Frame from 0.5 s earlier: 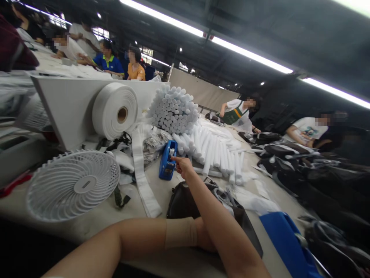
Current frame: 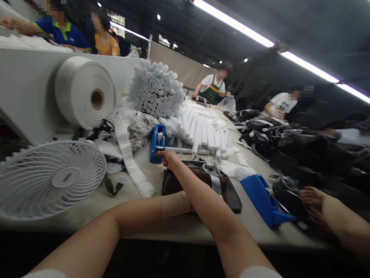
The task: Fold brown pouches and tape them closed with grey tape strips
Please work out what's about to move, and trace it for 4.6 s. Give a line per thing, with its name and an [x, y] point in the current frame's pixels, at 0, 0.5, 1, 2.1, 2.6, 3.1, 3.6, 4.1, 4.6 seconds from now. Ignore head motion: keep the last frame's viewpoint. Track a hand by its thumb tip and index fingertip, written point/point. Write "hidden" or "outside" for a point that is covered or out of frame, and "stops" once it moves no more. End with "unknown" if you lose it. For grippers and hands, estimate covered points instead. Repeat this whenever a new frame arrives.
right hand: [156, 153]/[161, 153] [206, 169]/[203, 168] [229, 197]/[226, 196] [216, 199]/[219, 197] [216, 200]/[219, 201] [221, 200]/[222, 201] [228, 214]/[222, 205] [230, 217]/[220, 201] [227, 215]/[218, 193]

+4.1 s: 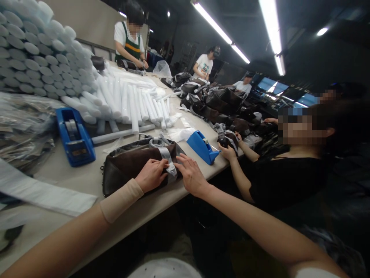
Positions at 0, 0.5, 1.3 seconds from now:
brown pouch: [142, 164] [147, 163] [161, 165]
left hand: [166, 173]/[170, 165] [167, 171]/[171, 153] [74, 200]/[67, 201]
right hand: [183, 175]/[173, 167] [181, 174]/[170, 160] [153, 199]/[157, 201]

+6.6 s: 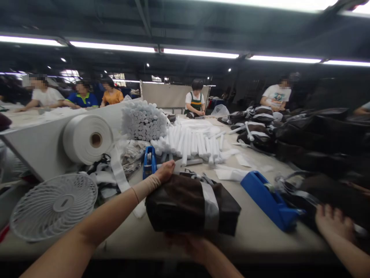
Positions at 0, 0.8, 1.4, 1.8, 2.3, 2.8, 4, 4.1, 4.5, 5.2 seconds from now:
brown pouch: [193, 205] [187, 205] [185, 206] [184, 206] [184, 206] [183, 204] [182, 201] [182, 202] [182, 202] [185, 200]
grey-white wrapping strip: [210, 206] [203, 206] [202, 208] [201, 206] [201, 207] [200, 199] [201, 204] [202, 203] [199, 191] [197, 187]
grey-white wrapping strip: [176, 167] [171, 194] [169, 198] [168, 200] [170, 203] [171, 206] [169, 202] stops
left hand: [176, 165]/[176, 170] [168, 197]/[173, 196] [168, 208]/[174, 204] [166, 203]/[171, 202] [165, 201]/[169, 199] [167, 207]/[170, 205] [171, 225]/[173, 211] [172, 226]/[174, 211] [173, 227]/[175, 211] [174, 228]/[173, 208]

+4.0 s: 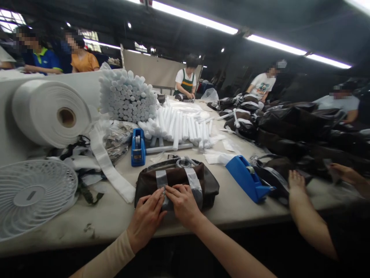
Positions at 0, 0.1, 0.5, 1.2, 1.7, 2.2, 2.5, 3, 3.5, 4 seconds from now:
grey-white wrapping strip: [194, 185] [195, 185] [193, 174] [191, 171] [190, 175] [190, 176] [190, 176] [189, 176] [191, 179] [192, 179]
grey-white wrapping strip: [162, 185] [163, 184] [165, 187] [165, 186] [165, 194] [164, 186] [163, 187] [163, 188] [163, 185] [163, 184]
right hand: [171, 198]/[164, 191] [171, 198]/[164, 191] [175, 179]/[169, 179] [137, 143]/[139, 146] [136, 150]/[137, 153] [146, 151]/[149, 153] [163, 178]/[163, 177] [168, 182]/[166, 182] [166, 191]/[165, 191] [165, 192]/[165, 188]

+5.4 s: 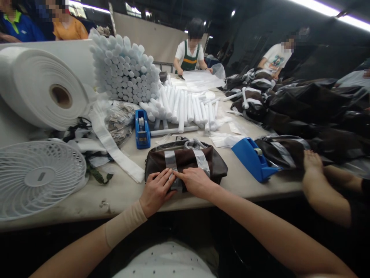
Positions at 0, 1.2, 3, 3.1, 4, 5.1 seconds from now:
grey-white wrapping strip: [202, 162] [205, 170] [206, 166] [205, 167] [197, 167] [198, 165]
white foam stick: [182, 114] [182, 114] hidden hidden [264, 211] [198, 180]
left hand: [175, 188]/[177, 175] [185, 195]/[184, 167] [178, 156]/[168, 151] [174, 155]/[165, 151] [161, 160]/[158, 150] [155, 155]/[154, 148]
right hand: [183, 178]/[173, 171] [210, 167]/[211, 155] unknown

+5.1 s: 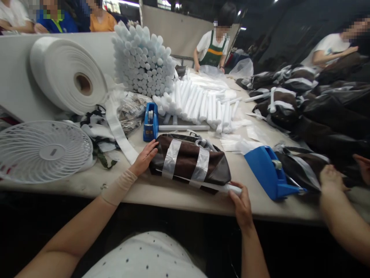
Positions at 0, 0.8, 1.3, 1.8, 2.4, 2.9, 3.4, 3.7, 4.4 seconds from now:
brown pouch: [187, 164] [188, 161] [188, 160] [188, 159] [187, 174] [186, 175] [186, 171] [187, 166] [190, 164]
grey-white wrapping strip: [201, 167] [202, 163] [204, 164] [204, 163] [208, 179] [207, 178] [204, 174] [202, 170] [207, 165]
grey-white wrapping strip: [171, 159] [172, 157] [173, 158] [174, 157] [170, 171] [170, 173] [169, 169] [173, 158] [177, 155]
white foam stick: [199, 183] [189, 180] [187, 179] [184, 177] hidden hidden hidden [185, 188] [193, 177]
left hand: [157, 149]/[158, 142] [152, 146]/[153, 141] [152, 147]/[153, 143] [156, 146]/[157, 148] [155, 159]/[152, 148] [155, 149]/[152, 148] [161, 152]/[149, 135] [175, 199]/[181, 164] [173, 178]/[184, 158]
right hand: [234, 190]/[235, 182] [248, 171]/[238, 162] [248, 171]/[236, 160] [234, 163]/[230, 158] unknown

